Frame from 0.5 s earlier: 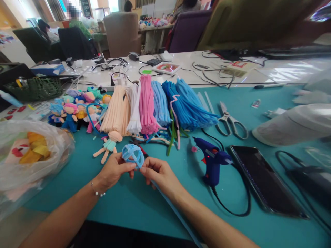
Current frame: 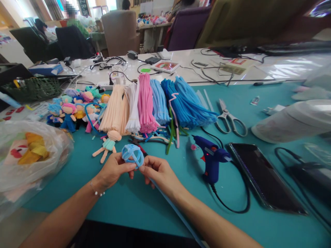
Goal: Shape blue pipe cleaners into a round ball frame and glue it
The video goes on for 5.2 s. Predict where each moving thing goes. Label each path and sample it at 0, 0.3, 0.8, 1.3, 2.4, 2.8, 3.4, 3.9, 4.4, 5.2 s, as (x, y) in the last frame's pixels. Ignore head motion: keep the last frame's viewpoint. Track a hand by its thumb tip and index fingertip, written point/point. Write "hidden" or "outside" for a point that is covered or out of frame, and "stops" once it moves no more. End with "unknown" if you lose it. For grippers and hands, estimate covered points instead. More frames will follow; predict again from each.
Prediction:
light blue pipe cleaner ball frame: (132, 156) (133, 156) (133, 157) (132, 157) (128, 154) (128, 154) (129, 155) (131, 155) (124, 146) (128, 148)
long light blue pipe cleaner: (171, 203) (171, 204) (172, 205) (171, 206) (170, 202) (170, 203) (170, 203) (171, 204) (169, 201) (151, 184)
left hand: (138, 165)/(136, 163) (139, 165)/(136, 164) (140, 167)/(137, 165) (139, 163)/(136, 161) (137, 159)/(131, 159) (136, 158)/(130, 158) (137, 161)/(131, 159) (135, 160)/(133, 160) (127, 151)/(124, 150) (133, 155)/(127, 152)
right hand: (134, 166)/(141, 171) (134, 167)/(142, 171) (134, 165)/(142, 170) (135, 165)/(141, 169) (134, 167)/(138, 168) (135, 167)/(139, 170) (134, 168)/(140, 172) (137, 167)/(142, 172) (141, 164)/(143, 171) (238, 173)/(244, 174)

